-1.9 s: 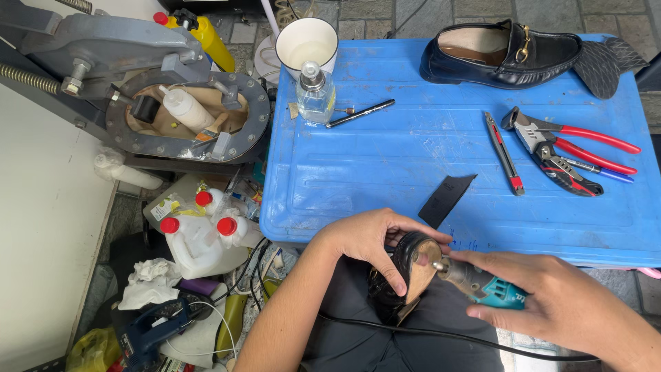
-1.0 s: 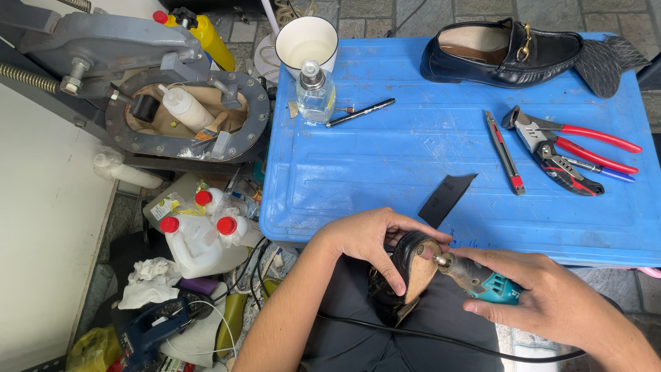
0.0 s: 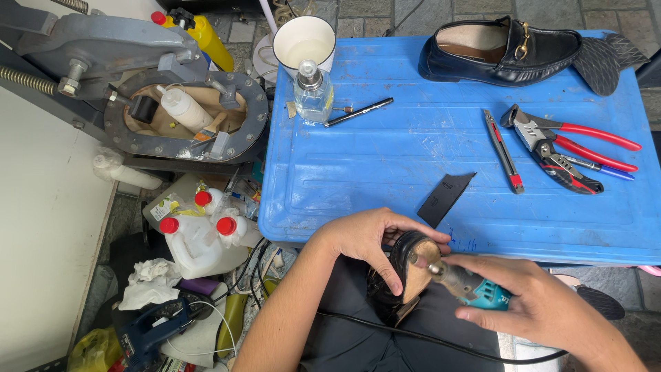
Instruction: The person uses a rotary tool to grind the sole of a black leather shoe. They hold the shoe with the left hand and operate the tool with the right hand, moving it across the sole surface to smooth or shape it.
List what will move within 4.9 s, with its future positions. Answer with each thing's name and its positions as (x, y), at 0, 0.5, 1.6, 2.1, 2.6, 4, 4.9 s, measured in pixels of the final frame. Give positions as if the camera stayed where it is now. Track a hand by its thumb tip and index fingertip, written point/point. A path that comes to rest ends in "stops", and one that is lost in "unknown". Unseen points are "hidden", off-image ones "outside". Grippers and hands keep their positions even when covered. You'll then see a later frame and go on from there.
black leather loafer with tan sole: (406, 273) (406, 272) (407, 274) (409, 273) (406, 273) (396, 244) (379, 247)
teal corded rotary tool: (471, 287) (467, 291) (487, 280) (482, 292) (482, 280) (495, 283) (457, 268)
left hand: (393, 295)/(443, 242) (392, 294)/(444, 243) (402, 297)/(444, 244) (400, 298)/(442, 245) (398, 297)/(443, 244) (388, 283)/(384, 212) (374, 284)/(385, 216)
right hand: (460, 320)/(448, 262) (453, 321)/(443, 263) (478, 311)/(465, 253) (473, 324)/(464, 266) (467, 311)/(461, 252) (482, 294)/(470, 244) (438, 286)/(444, 239)

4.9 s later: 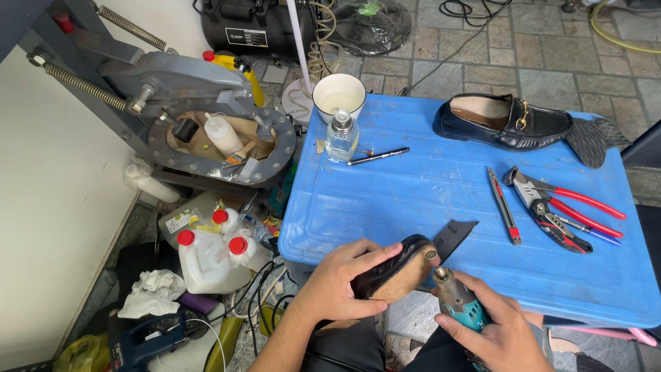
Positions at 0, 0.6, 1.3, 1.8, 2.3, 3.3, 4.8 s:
left hand: (382, 309)/(399, 246) (389, 313)/(406, 256) (394, 317)/(406, 259) stops
right hand: (441, 320)/(449, 275) (448, 317)/(460, 275) (446, 323)/(457, 277) (443, 329)/(451, 281) (446, 329)/(453, 281) (437, 333)/(443, 283) (441, 335)/(449, 283)

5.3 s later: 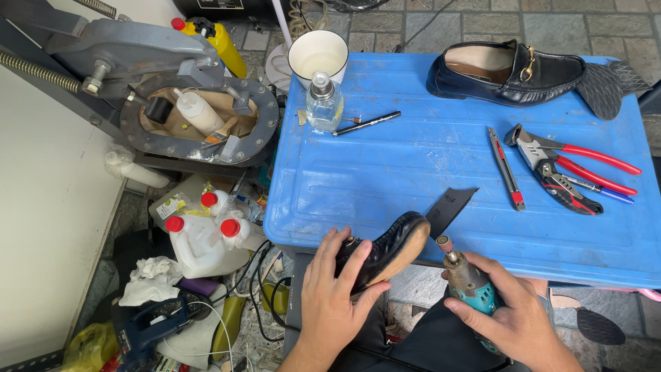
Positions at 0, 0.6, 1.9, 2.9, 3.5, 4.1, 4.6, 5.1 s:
black leather loafer with tan sole: (382, 255) (381, 246) (387, 230) (387, 229) stops
teal corded rotary tool: (470, 287) (457, 281) (450, 277) (442, 274) (445, 272) (440, 276) (450, 270) (440, 274)
left hand: (391, 288)/(365, 238) (379, 302)/(381, 207) (366, 278)/(395, 197) (369, 278)/(395, 195) (370, 275)/(395, 195) stops
right hand: (450, 305)/(462, 256) (441, 297)/(458, 250) (432, 291)/(452, 249) (423, 291)/(444, 250) (424, 289)/(446, 248) (421, 294)/(442, 252) (431, 286)/(450, 246) (419, 291)/(442, 249)

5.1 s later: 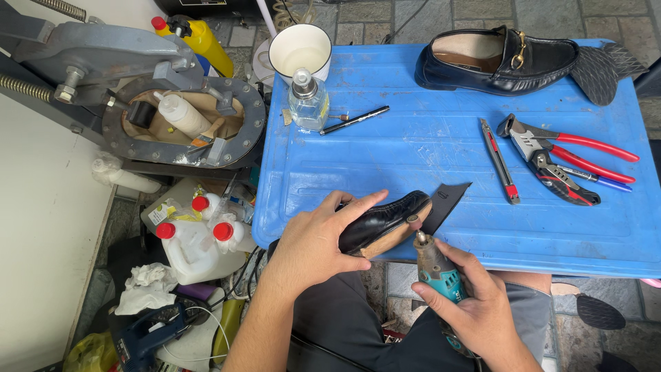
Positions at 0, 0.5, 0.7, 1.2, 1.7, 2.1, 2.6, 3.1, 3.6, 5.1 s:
teal corded rotary tool: (438, 272) (440, 270) (442, 269) (436, 273) (436, 274) (434, 273) (435, 271) (426, 274) (431, 270) (425, 267)
right hand: (418, 291)/(440, 246) (419, 290)/(441, 245) (420, 288)/(442, 244) (415, 293)/(437, 246) (415, 293)/(437, 245) (412, 293)/(433, 246) (413, 288)/(438, 241) (405, 290)/(429, 245) (408, 286)/(434, 243) (401, 283)/(426, 240)

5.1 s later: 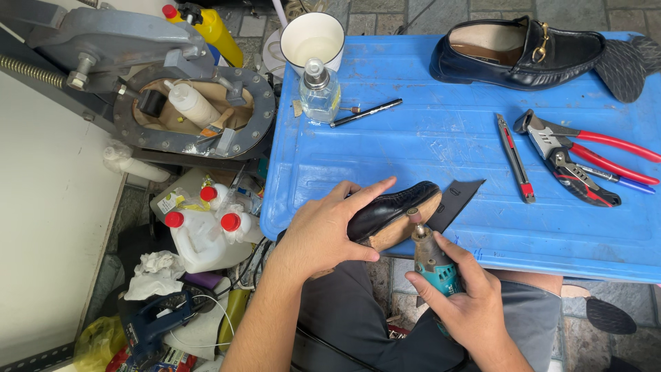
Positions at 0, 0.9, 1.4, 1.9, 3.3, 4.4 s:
black leather loafer with tan sole: (388, 217) (388, 217) (401, 218) (427, 203) (419, 197) (419, 197)
teal corded rotary tool: (435, 265) (435, 262) (467, 269) (492, 263) (469, 247) (468, 245)
left hand: (376, 268)/(393, 177) (374, 267)/(391, 174) (378, 262)/(404, 177) (395, 249)/(428, 161) (393, 245)/(423, 155) (391, 247)/(422, 155)
right hand: (410, 280)/(437, 237) (410, 276)/(439, 234) (446, 284)/(471, 241) (468, 279)/(495, 234) (446, 265)/(467, 219) (442, 262)/(469, 215)

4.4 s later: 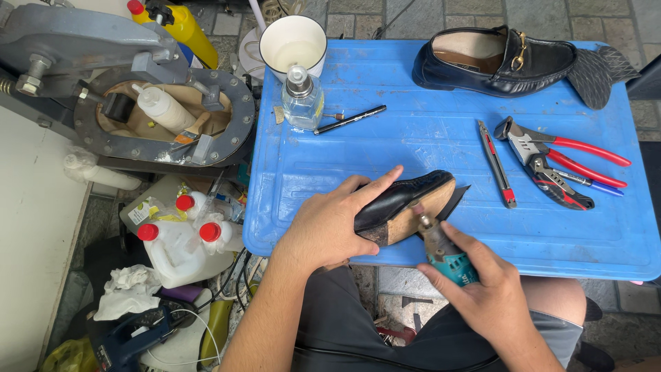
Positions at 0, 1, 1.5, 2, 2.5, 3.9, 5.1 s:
teal corded rotary tool: (447, 255) (441, 256) (447, 255) (442, 250) (432, 256) (431, 255) (435, 249)
left hand: (372, 260)/(401, 167) (372, 258)/(400, 166) (366, 252)/(402, 163) (363, 252)/(402, 164) stops
right hand: (423, 273)/(447, 225) (416, 274)/(440, 226) (426, 274)/(447, 226) (421, 268)/(439, 220) (415, 272)/(430, 223) (411, 272)/(428, 223) (415, 267)/(433, 220)

